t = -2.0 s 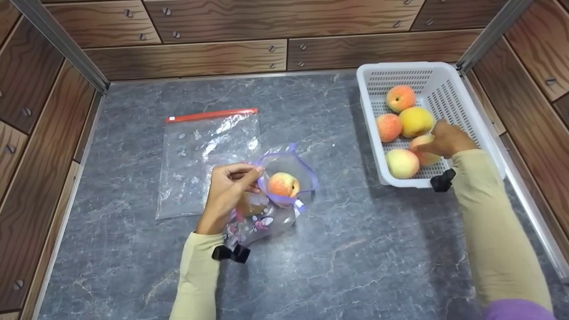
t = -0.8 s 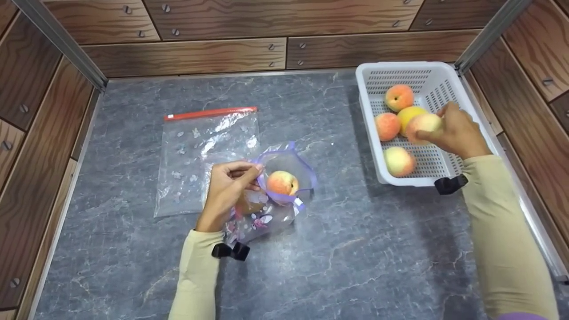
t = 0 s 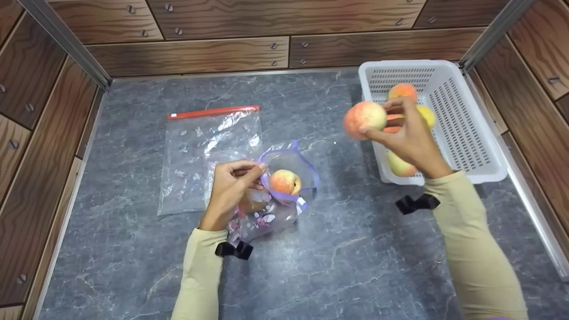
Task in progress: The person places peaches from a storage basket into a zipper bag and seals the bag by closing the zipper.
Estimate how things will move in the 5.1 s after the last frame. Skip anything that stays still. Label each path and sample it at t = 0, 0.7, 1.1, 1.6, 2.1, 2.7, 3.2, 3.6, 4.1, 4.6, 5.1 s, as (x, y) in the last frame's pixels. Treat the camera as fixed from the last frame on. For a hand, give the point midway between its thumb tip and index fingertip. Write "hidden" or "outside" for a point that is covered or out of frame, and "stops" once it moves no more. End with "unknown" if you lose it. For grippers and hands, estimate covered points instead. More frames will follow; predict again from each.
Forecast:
clear printed bag with purple zipper: (271, 194) (271, 193) (269, 195) (269, 195) (270, 195) (270, 194) (263, 192) (263, 186) (262, 180) (271, 184) (270, 186)
pink and pale yellow peach: (365, 120) (317, 150) (300, 165) (283, 169) (283, 169) (283, 169) (271, 166) (254, 158) (247, 168) (257, 171) (261, 170)
left hand: (275, 172) (275, 171) (275, 171) (274, 171) (272, 172) (271, 171) (259, 166) (247, 161) (242, 153) (259, 160) (261, 162)
right hand: (379, 125) (333, 155) (315, 167) (308, 173) (321, 166) (321, 180) (319, 175) (318, 166) (321, 159) (330, 164) (368, 133)

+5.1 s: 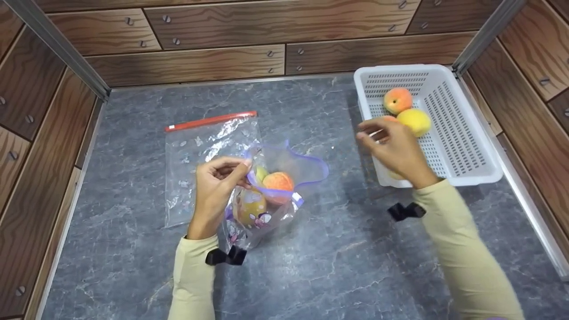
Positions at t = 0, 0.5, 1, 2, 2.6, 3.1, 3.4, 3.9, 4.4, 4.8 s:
pale yellow peach with orange blush: (400, 165) (400, 165) (400, 165) (401, 148) (362, 131) (322, 143) (308, 151) (297, 166) (295, 168) (259, 177)
right hand: (365, 138) (393, 145) (400, 162) (404, 151) (369, 136) (334, 147) (320, 156) (308, 170) (308, 170) (317, 157)

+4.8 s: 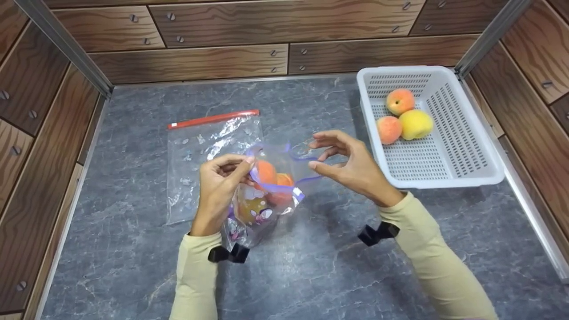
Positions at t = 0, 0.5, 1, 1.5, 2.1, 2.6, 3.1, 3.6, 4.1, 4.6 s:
orange and pale yellow peach: (389, 130) (389, 130) (389, 130) (389, 129) (388, 129) (391, 136) (393, 136) (399, 115) (376, 102) (336, 124)
right hand: (319, 156) (359, 130) (393, 112) (391, 125) (388, 133) (391, 140) (395, 137) (405, 119) (387, 108) (349, 129)

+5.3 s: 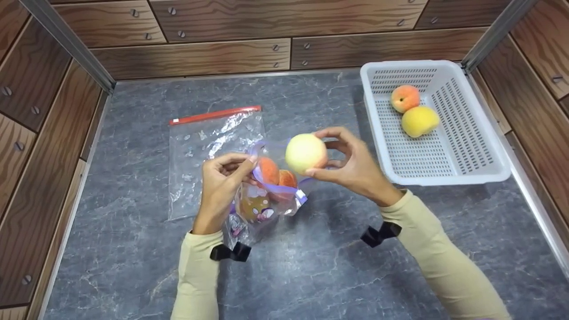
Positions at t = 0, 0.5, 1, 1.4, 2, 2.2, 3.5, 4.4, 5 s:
clear printed bag with purple zipper: (270, 189) (270, 190) (270, 189) (276, 189) (274, 191) (274, 189) (271, 174) (281, 173) (287, 173)
orange and pale yellow peach: (306, 155) (300, 163) (292, 170) (303, 179) (302, 177) (303, 176) (283, 142) (257, 169) (264, 170)
left hand: (265, 165) (266, 165) (266, 164) (267, 164) (268, 163) (268, 162) (249, 150) (230, 171) (245, 183)
right hand: (320, 159) (312, 168) (314, 164) (329, 157) (310, 198) (305, 199) (315, 145) (328, 139) (338, 140)

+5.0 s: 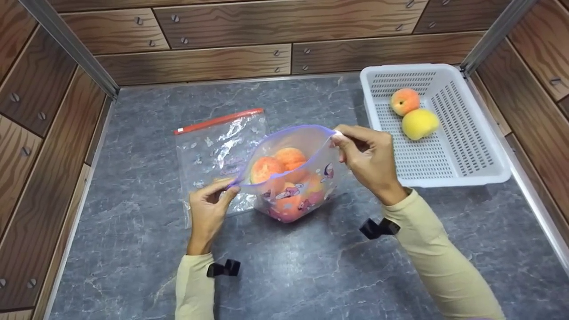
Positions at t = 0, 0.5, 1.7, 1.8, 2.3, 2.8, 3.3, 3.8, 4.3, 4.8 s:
clear printed bag with purple zipper: (289, 176) (290, 175) (293, 181) (293, 181) (294, 180) (297, 182) (305, 184) (307, 188) stops
left hand: (248, 186) (244, 172) (238, 171) (239, 171) (240, 176) (299, 152) (366, 151) (355, 153) (352, 155) (342, 156)
right hand: (339, 142) (354, 140) (369, 145) (370, 145) (375, 145) (373, 147) (370, 148) stops

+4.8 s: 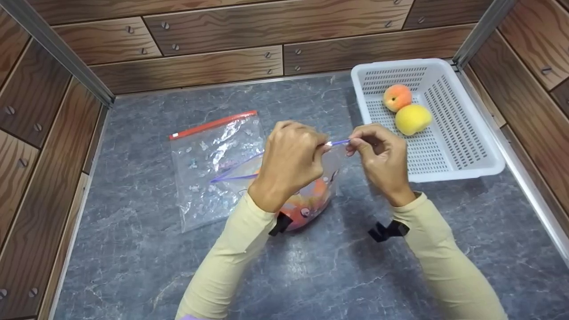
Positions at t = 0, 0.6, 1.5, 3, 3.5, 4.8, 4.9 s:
left hand: (332, 154) (326, 156) (329, 155) (302, 161) (274, 166) (246, 171) (243, 171)

